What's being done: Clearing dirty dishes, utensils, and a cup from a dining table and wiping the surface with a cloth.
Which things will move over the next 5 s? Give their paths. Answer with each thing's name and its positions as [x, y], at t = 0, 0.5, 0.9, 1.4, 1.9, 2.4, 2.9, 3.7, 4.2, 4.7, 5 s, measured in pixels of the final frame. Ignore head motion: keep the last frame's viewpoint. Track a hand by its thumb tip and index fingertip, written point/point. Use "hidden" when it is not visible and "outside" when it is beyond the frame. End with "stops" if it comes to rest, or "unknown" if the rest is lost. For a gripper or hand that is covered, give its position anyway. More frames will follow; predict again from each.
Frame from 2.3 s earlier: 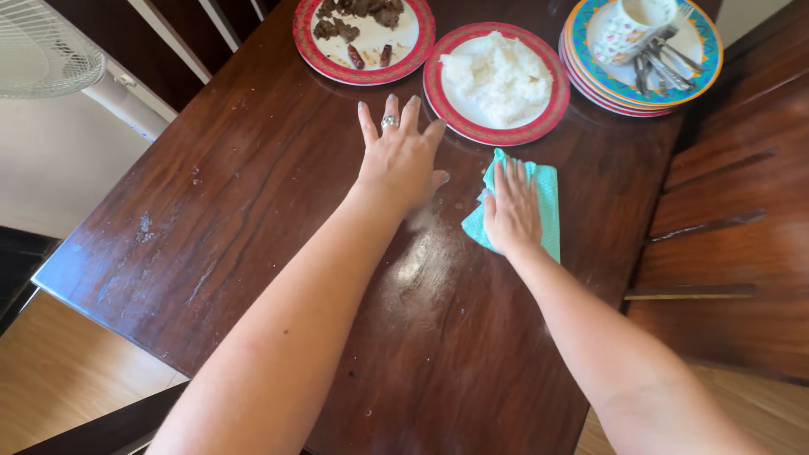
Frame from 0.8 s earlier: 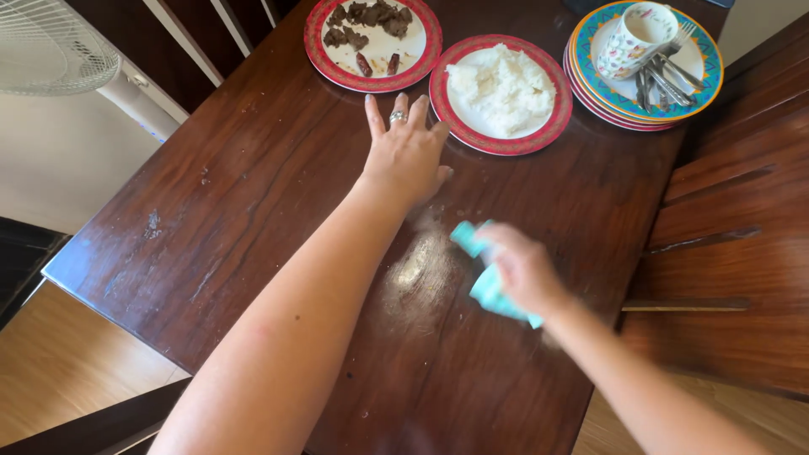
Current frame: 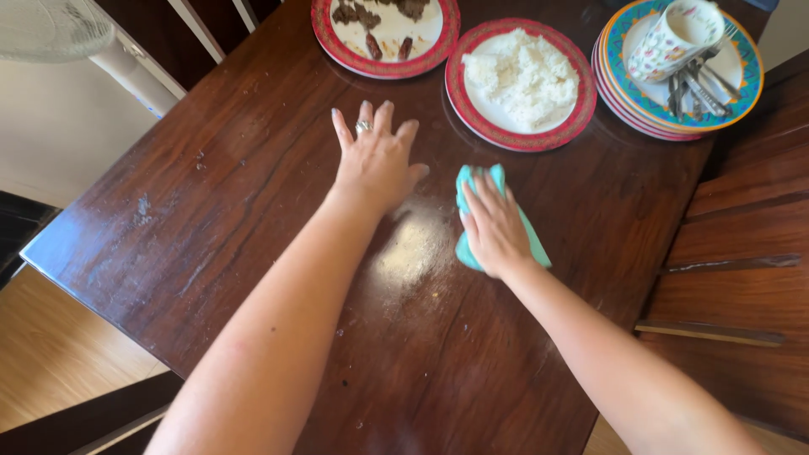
mint green cloth: [493, 221] [465, 183] [490, 226] [471, 214] [459, 196] [426, 340] [397, 167] [270, 66] [198, 184] [299, 362] [342, 212]
left hand: [422, 177]/[412, 125] [396, 180]/[388, 126] [400, 159]/[389, 109] [419, 145]/[409, 99] [368, 155]/[358, 111] [359, 144]/[348, 91] [286, 84]/[269, 26] [189, 65]/[166, 12] [144, 96]/[109, 43] [175, 175]/[140, 122] [226, 151]/[192, 95]
right hand: [467, 216]/[471, 184] [440, 162]/[465, 135] [460, 211]/[470, 176] [439, 198]/[449, 162] [433, 186]/[435, 148] [409, 334]/[384, 312] [363, 160]/[384, 122] [242, 73]/[222, 42] [138, 198]/[141, 192] [298, 386]/[254, 399] [333, 201]/[302, 196]

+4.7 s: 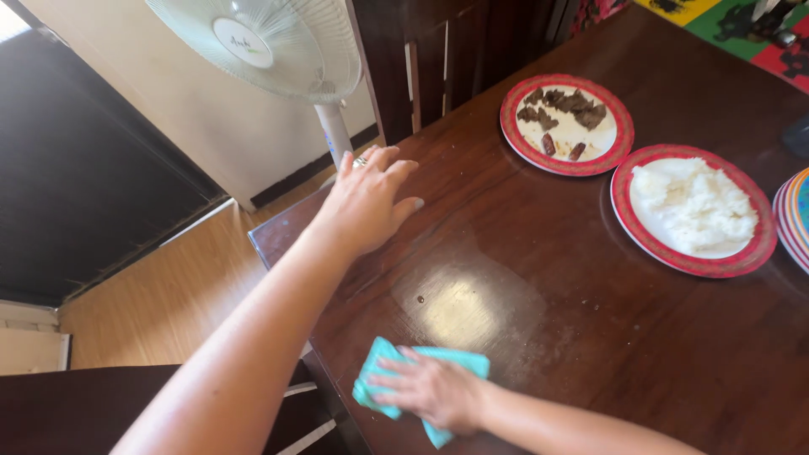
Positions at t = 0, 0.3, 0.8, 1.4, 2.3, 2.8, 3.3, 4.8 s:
mint green cloth: [417, 384] [500, 273] [435, 311] [561, 296] [648, 333] outside [615, 376] outside
left hand: [417, 203]/[412, 162] [462, 200]/[456, 157] [458, 232]/[455, 190] [527, 328]/[529, 272] [559, 375]/[561, 314] [536, 373]/[536, 322] [511, 428]/[502, 376] outside/[401, 437]
right hand: [409, 406]/[374, 397] [496, 261]/[471, 248] [446, 326]/[421, 309] [543, 289]/[534, 257] [650, 346]/[624, 319] outside [606, 378]/[594, 348] outside

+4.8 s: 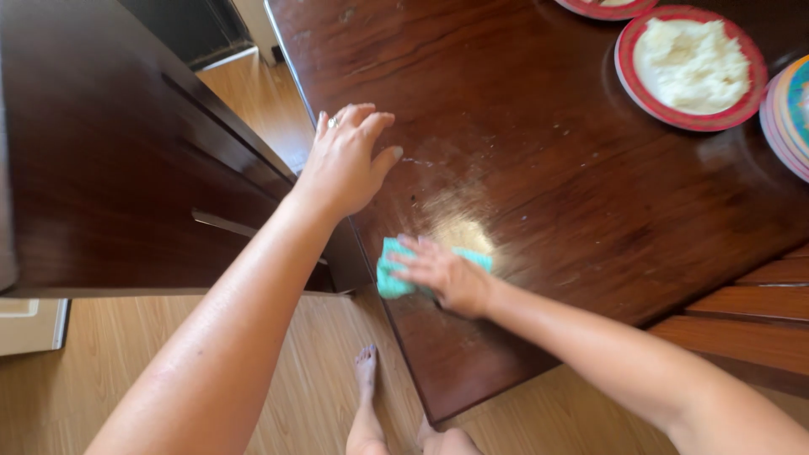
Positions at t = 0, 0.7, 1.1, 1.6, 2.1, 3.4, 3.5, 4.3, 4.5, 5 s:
mint green cloth: [420, 268] [502, 246] [559, 227] [523, 298] [597, 279] [364, 171] [349, 189] [375, 299] [388, 325] [387, 380]
left hand: [395, 152]/[388, 116] [450, 185]/[448, 153] [481, 185]/[477, 151] [452, 240]/[447, 205] [417, 271]/[409, 236] [300, 289]/[326, 262] [301, 291]/[325, 264] [326, 325]/[352, 292] [337, 350]/[361, 315] [337, 396]/[353, 359]
right hand: [429, 277]/[390, 270] [497, 247]/[480, 219] [570, 212]/[559, 196] [518, 302]/[508, 265] [590, 293]/[589, 267] [378, 185]/[355, 168] [366, 204]/[340, 192] [400, 305]/[366, 301] [413, 329]/[384, 325] [413, 382]/[383, 380]

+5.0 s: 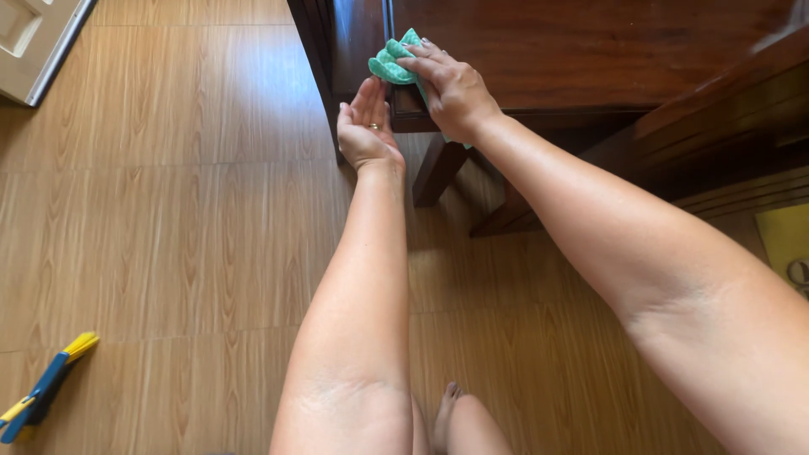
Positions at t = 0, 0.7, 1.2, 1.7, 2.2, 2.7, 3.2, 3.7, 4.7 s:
mint green cloth: [404, 66] [370, 123] [456, 116] outside hidden hidden hidden hidden hidden
left hand: [342, 111]/[369, 83] [336, 135]/[354, 107] [392, 128]/[422, 100] [779, 100]/outside outside outside outside unknown
right hand: [423, 82]/[401, 63] [361, 101]/[340, 89] [483, 89]/[466, 73] outside outside unknown

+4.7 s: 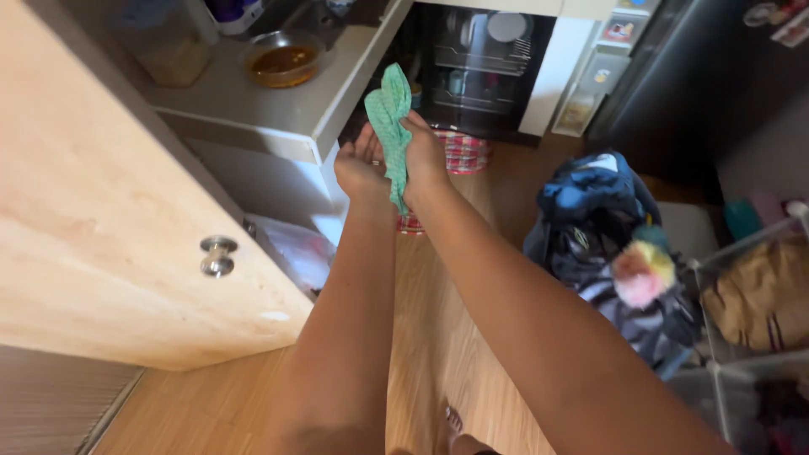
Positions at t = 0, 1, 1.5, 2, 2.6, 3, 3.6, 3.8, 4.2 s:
mint green cloth: [392, 129] [323, 31] outside [345, 96] [345, 154] [345, 154] hidden hidden hidden
left hand: [347, 146]/[372, 124] [307, 101]/[318, 93] [307, 82]/[285, 68] [312, 97]/[297, 76] [396, 63]/[408, 61] [628, 111]/[645, 110] unknown
right hand: [403, 116]/[388, 101] [321, 67]/[318, 58] [323, 56]/[310, 44] [338, 146]/[328, 126] [487, 67]/[465, 68] [730, 176]/[697, 161] unknown

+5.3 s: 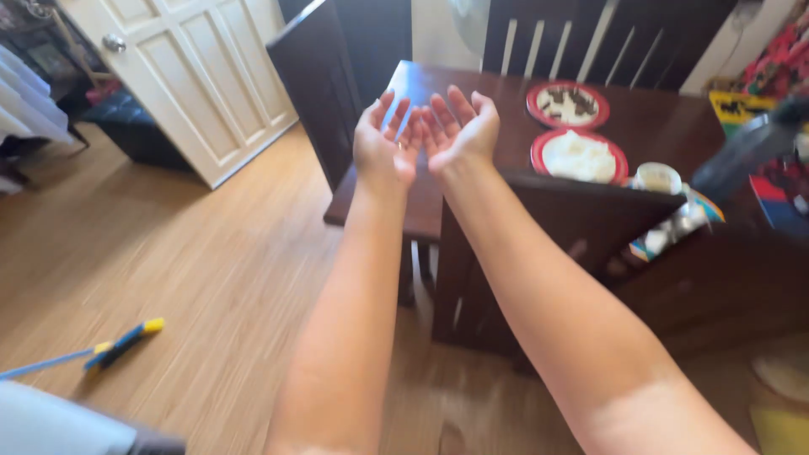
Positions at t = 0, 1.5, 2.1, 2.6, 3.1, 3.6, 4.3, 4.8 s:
stack of plates with floral cup and cutlery: [667, 217] [667, 217] [634, 254] [645, 265] [604, 256] [529, 235] [446, 192] [439, 194]
left hand: [382, 115]/[393, 107] [569, 140]/[577, 150] [581, 246]/[567, 247] [608, 257]/[579, 245] [573, 240]/[549, 231] [501, 209]/[492, 204] [423, 169]/[422, 166] [419, 156]/[416, 152]
right hand: [478, 106]/[454, 101] [634, 146]/[625, 138] [671, 190]/[662, 179] [700, 194]/[684, 184] [694, 171]/[676, 166] [632, 138]/[617, 134] [518, 134]/[508, 135] [506, 131]/[496, 135]

